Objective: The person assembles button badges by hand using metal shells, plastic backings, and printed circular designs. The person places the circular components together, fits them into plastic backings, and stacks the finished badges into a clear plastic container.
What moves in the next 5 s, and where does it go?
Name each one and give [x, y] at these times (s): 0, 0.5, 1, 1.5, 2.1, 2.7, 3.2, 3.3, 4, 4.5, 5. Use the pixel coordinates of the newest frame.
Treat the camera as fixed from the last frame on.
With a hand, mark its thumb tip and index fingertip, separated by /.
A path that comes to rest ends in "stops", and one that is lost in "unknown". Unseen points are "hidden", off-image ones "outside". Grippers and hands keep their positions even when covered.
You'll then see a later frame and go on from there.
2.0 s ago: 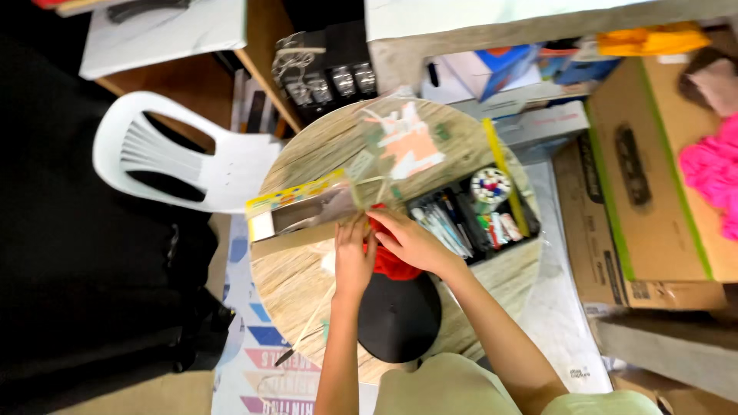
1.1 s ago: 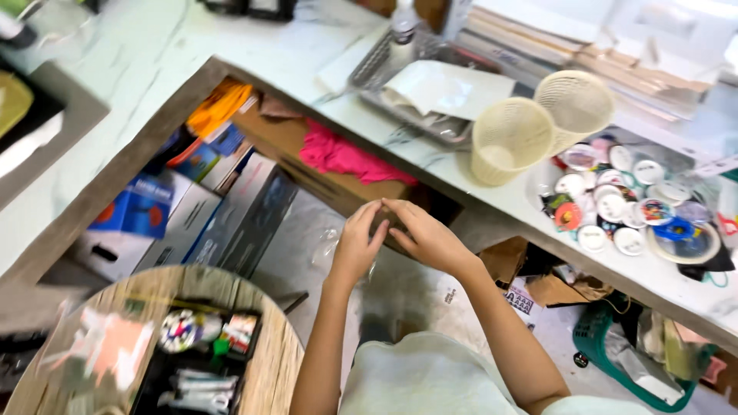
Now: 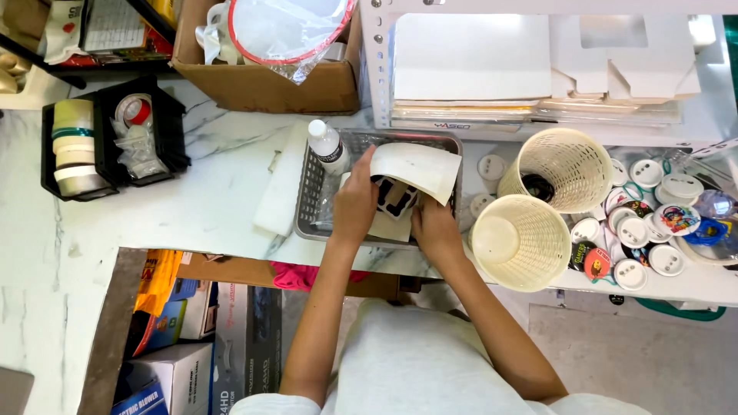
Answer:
white paper cover sheet: [415, 168] [405, 152] [393, 154] [391, 157] [426, 210] [426, 210] hidden hidden hidden hidden hidden
white sheet of black round magnets: [394, 196] [390, 192] [379, 193] [376, 184] [396, 218] [366, 376] outside outside outside hidden hidden
left hand: [372, 184]/[370, 147] [364, 181]/[368, 146] [354, 183]/[358, 152] [351, 184]/[352, 152] [362, 222]/[356, 209] [360, 371]/[352, 351] outside outside outside outside outside
right hand: [415, 211]/[423, 197] [409, 200]/[421, 195] [387, 212]/[393, 176] [395, 191]/[397, 190] [442, 238]/[445, 236] [418, 414]/[408, 413] outside outside outside outside outside

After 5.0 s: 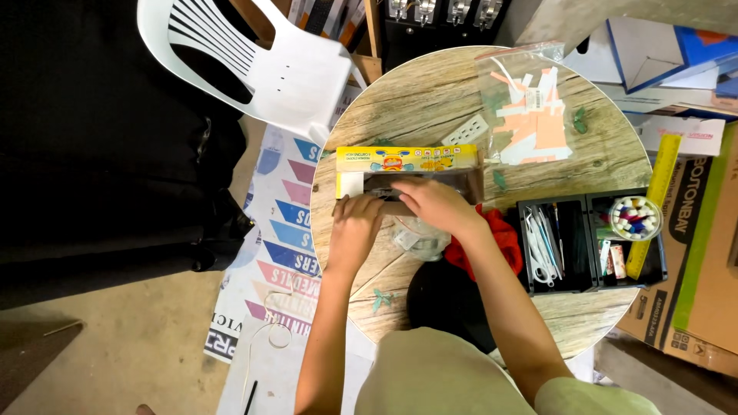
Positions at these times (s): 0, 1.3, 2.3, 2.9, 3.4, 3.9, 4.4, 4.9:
yellow Koolers cardboard box: [408, 181] [414, 203] [420, 202] [420, 199] [416, 190] [420, 188] [412, 188] [412, 187]
small red-striped zip bag of badge parts: [420, 240] [475, 299] [451, 191] [442, 176] [422, 176] [421, 181] [412, 191] [415, 190]
left hand: [381, 217]/[381, 202] [405, 241]/[410, 206] [413, 224]/[404, 183] [405, 211]/[401, 166] [396, 204]/[390, 177] [390, 198]/[391, 173] [402, 200]/[398, 190] [410, 207]/[400, 192]
right hand: [402, 197]/[394, 185] [487, 307]/[482, 289] [459, 206]/[469, 199] [439, 186]/[451, 188] [406, 207]/[405, 201] [406, 205]/[398, 191] [418, 206]/[413, 198] [419, 185]/[399, 175]

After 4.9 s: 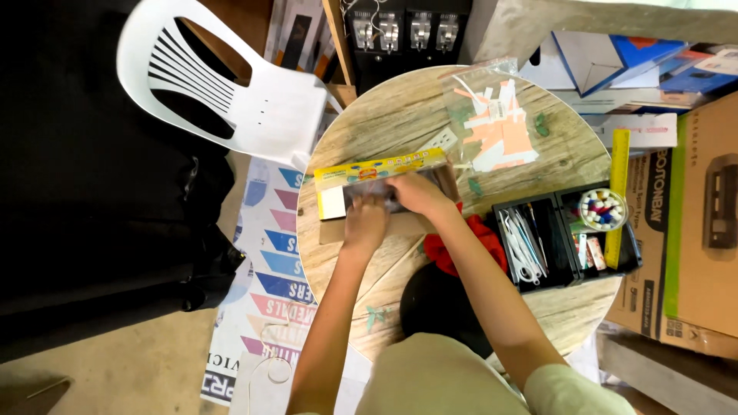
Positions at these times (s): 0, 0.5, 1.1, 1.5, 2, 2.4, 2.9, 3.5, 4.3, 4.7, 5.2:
yellow Koolers cardboard box: [386, 194] [389, 198] [384, 230] [384, 230] [384, 230] [384, 230] [384, 230] hidden hidden hidden hidden
clear plastic bag of metal shells: hidden hidden [406, 190] [417, 208] [472, 245] [589, 327] outside outside outside outside outside
left hand: [388, 212]/[377, 199] [393, 205]/[380, 207] [379, 186]/[378, 181] [394, 197]/[398, 208] [420, 261]/[438, 237] [540, 314]/[528, 280] outside outside outside outside outside
right hand: [395, 190]/[374, 183] [421, 198]/[417, 202] [428, 177]/[426, 176] [428, 223]/[436, 205] [518, 234]/[502, 220] [685, 350]/[696, 355] outside outside outside outside outside

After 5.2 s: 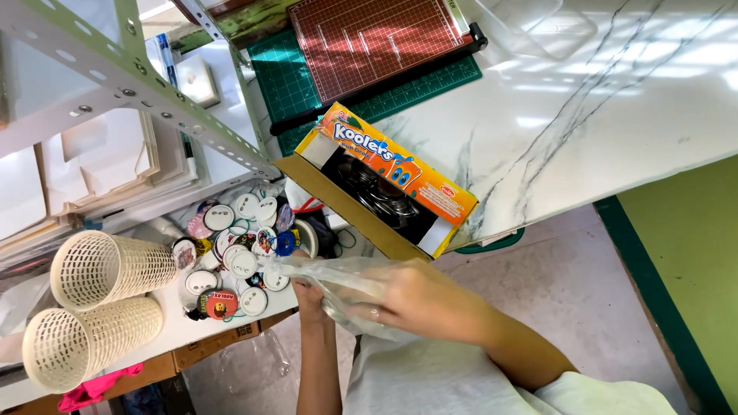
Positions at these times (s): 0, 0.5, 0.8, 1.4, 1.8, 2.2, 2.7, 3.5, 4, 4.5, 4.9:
clear plastic bag of metal shells: [346, 294] [337, 267] [333, 243] [322, 255] [333, 243] [329, 238] [346, 236] [339, 234] [337, 233] [338, 239] [338, 240]
orange Koolers cardboard box: [378, 182] [379, 184] [387, 181] [364, 194] [326, 188] stops
round metal badge shell: hidden hidden hidden hidden [406, 189] [388, 200] [383, 204] [377, 210] [409, 200] [394, 235] [411, 210]
left hand: [318, 289]/[310, 262] [296, 265]/[296, 245] [296, 247]/[296, 223] [281, 252]/[287, 228] [292, 241]/[296, 217] [288, 234]/[296, 209] [310, 235]/[305, 214] [299, 232]/[297, 215] [292, 232]/[295, 219] [294, 236]/[296, 212] [292, 238]/[298, 211]
right hand: [353, 314]/[351, 296] [380, 200]/[380, 202] [384, 193]/[384, 195] [373, 195]/[372, 171] [404, 203]/[413, 185] [414, 233]/[410, 231] [393, 235]/[380, 223] [400, 218]/[404, 210] [428, 216]/[438, 214] [416, 240]/[424, 240] [431, 224]/[432, 214]

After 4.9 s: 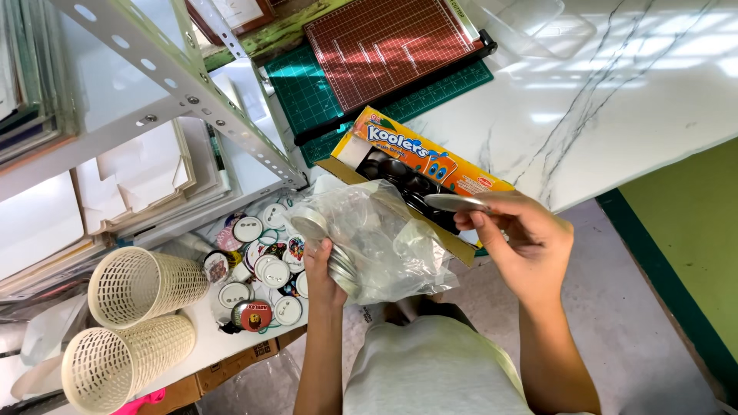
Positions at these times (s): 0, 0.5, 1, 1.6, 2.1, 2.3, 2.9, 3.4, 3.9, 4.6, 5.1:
clear plastic bag of metal shells: [369, 242] [375, 255] [361, 289] [374, 290] [358, 264] [362, 254] [364, 253] [378, 256] [370, 248] [330, 279] outside
orange Koolers cardboard box: [415, 173] [415, 173] [415, 173] [415, 173] [397, 187] [393, 179] [390, 163] stops
round metal badge shell: [457, 203] [404, 249] [361, 287] [345, 270] [337, 260] [343, 255] [340, 258] [353, 258] [349, 254] [320, 287] hidden
round metal badge shell: hidden hidden hidden hidden hidden hidden [425, 207] [451, 208] hidden hidden hidden
left hand: [327, 241]/[327, 216] [333, 253]/[328, 228] [332, 286]/[333, 256] [347, 283]/[346, 255] [329, 272]/[320, 246] [335, 264]/[322, 241] [332, 266]/[317, 247] [343, 267]/[327, 246] [341, 265]/[322, 245] [349, 322]/[314, 292] outside
right hand: [477, 215]/[479, 205] [403, 243]/[398, 217] [362, 285]/[352, 252] [371, 292]/[354, 272] [410, 213]/[406, 206] [396, 203]/[406, 210] [449, 203]/[443, 208] [476, 207]/[469, 209] [423, 212]/[425, 186] [376, 246]/[364, 234] [272, 387]/[262, 373]

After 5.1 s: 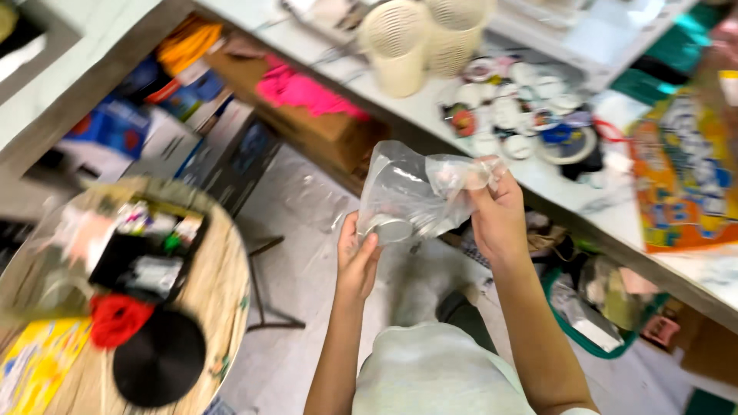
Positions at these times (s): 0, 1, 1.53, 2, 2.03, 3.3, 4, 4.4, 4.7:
yellow Koolers cardboard box: [37, 352] [37, 352] [37, 352] [37, 352] [37, 352] [149, 290] [63, 290] [59, 293] [77, 290]
clear plastic bag of metal shells: [417, 194] [156, 302] [79, 311] [54, 302] [56, 300] [168, 283] [139, 282] [117, 281] [99, 281]
left hand: [372, 234]/[366, 211] [123, 341]/[122, 335] [47, 342]/[37, 337] [52, 325]/[33, 320] [48, 322]/[30, 318] [157, 292]/[160, 292] [73, 309]/[61, 298] [70, 306]/[63, 303] [100, 301]/[86, 295]
right hand: [475, 178]/[476, 164] [171, 273]/[165, 259] [116, 311]/[75, 300] [91, 287]/[68, 283] [91, 285]/[70, 280] [162, 272]/[167, 267] [95, 278]/[84, 271] [98, 258]/[82, 246] [119, 247]/[117, 238]

